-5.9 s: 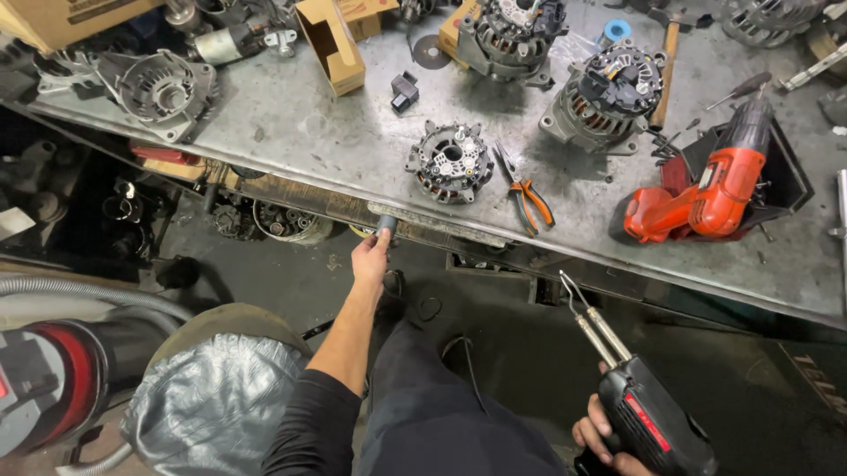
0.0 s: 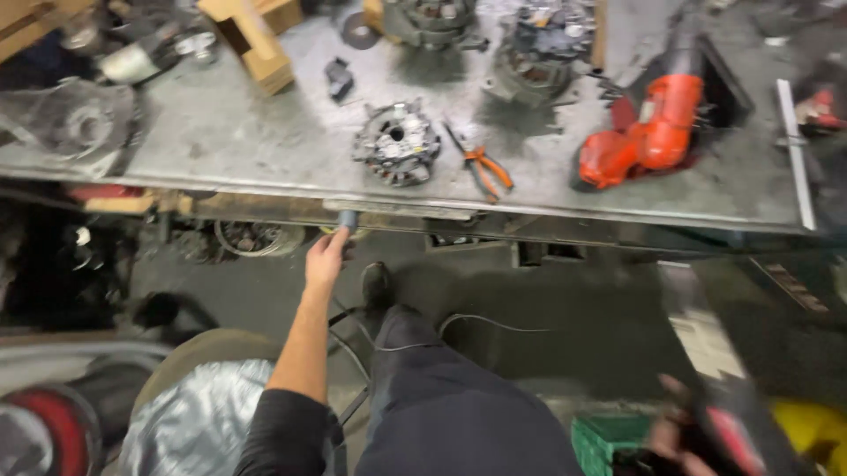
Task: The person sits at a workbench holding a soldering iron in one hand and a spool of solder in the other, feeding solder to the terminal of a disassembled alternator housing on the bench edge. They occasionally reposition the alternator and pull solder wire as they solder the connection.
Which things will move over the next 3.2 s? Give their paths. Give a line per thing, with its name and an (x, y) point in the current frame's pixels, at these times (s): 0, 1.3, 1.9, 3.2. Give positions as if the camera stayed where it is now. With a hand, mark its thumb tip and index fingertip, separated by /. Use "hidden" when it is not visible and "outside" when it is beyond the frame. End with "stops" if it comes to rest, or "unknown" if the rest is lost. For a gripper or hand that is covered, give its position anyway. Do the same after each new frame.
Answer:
black soldering gun: hidden (667, 395) (668, 391) (525, 331)
left hand: (343, 229)/(349, 234) (469, 240)/(475, 217) (467, 251)/(481, 215) (519, 343)/(551, 307)

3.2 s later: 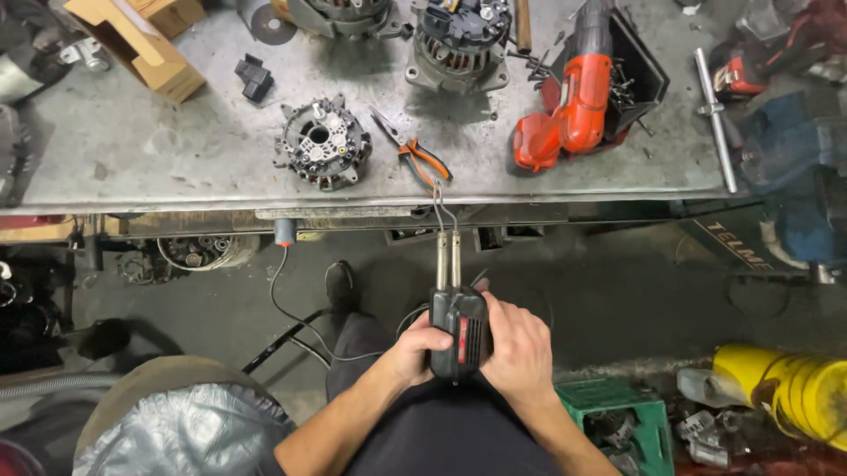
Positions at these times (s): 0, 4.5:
left hand: (450, 345)/(481, 302) (216, 118)/(251, 86)

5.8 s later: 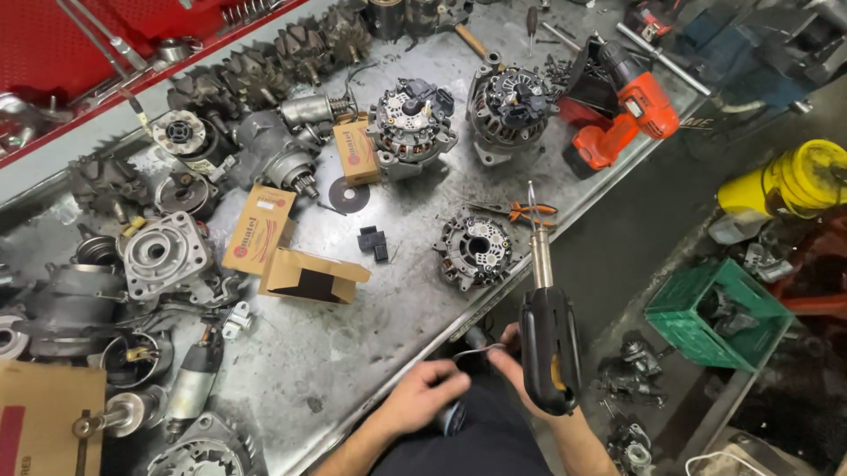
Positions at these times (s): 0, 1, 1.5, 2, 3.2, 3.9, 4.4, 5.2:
black soldering gun: (548, 344) (512, 348) (525, 315) (521, 350) (581, 369) (600, 290) (561, 337) (373, 312)
blue solder spool: (451, 416) (506, 388) hidden hidden outside (418, 413) (378, 417) (310, 424)
left hand: (465, 389)/(460, 395) (535, 368)/(525, 338) (581, 323)/(549, 289) (577, 357)/(539, 323) outside/(521, 430) (380, 391)/(401, 391) (310, 348)/(292, 357) (336, 373)/(294, 382)
right hand: (495, 352)/(509, 336) (598, 449)/(609, 416) unknown

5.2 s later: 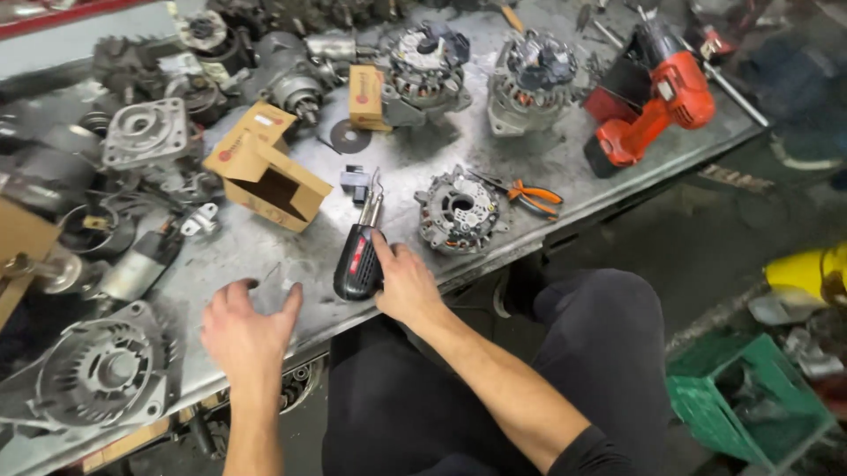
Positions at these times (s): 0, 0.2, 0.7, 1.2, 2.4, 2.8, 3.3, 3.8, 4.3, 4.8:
blue solder spool: (249, 335) (231, 331) stops
orange-handled needle-nose pliers: (517, 190) (517, 190) (524, 183) (495, 299) (476, 275) (518, 257) (493, 275) (460, 281) (506, 288) (497, 283)
disassembled alternator housing with rectifier: (461, 212) (461, 212) (457, 209) (463, 192) (464, 188) (463, 190) (461, 190) (466, 192) (461, 188) (459, 193)
left hand: (294, 293)/(249, 288) (382, 268)/(351, 236) (438, 258)/(462, 193) (464, 243)/(459, 188) (439, 242)/(462, 187) (446, 246)/(461, 190) (434, 235)/(461, 190) (431, 230)/(460, 192) (460, 243)/(460, 192) (444, 245)/(451, 192)
right hand: (394, 288)/(385, 223) (465, 282)/(462, 244) (523, 204)/(536, 189) (501, 292)/(481, 292) (474, 272)/(469, 274) (513, 265)/(510, 260) (478, 286)/(479, 284) (442, 275)/(450, 281) (497, 282)/(483, 287) (498, 292)/(487, 290)

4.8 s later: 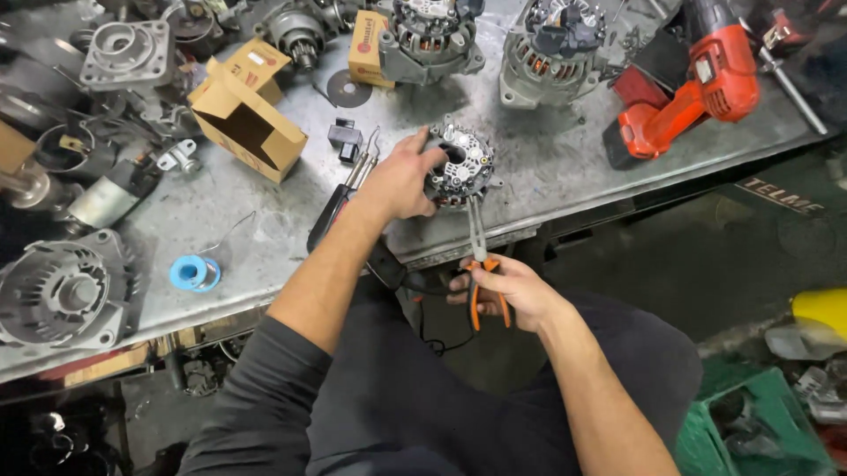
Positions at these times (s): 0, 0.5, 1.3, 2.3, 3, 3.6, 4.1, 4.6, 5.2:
orange-handled needle-nose pliers: (482, 262) (475, 254) (474, 256) (479, 250) (477, 251) (462, 258) (516, 231) (523, 224) (510, 240)
right hand: (478, 269)/(468, 266) (469, 261)/(459, 258) (469, 262)/(459, 260) (471, 243)/(466, 254) (457, 257)/(458, 263) (453, 243)/(455, 251) (509, 248)/(510, 245) (524, 250)/(522, 247) (514, 266)/(493, 257)

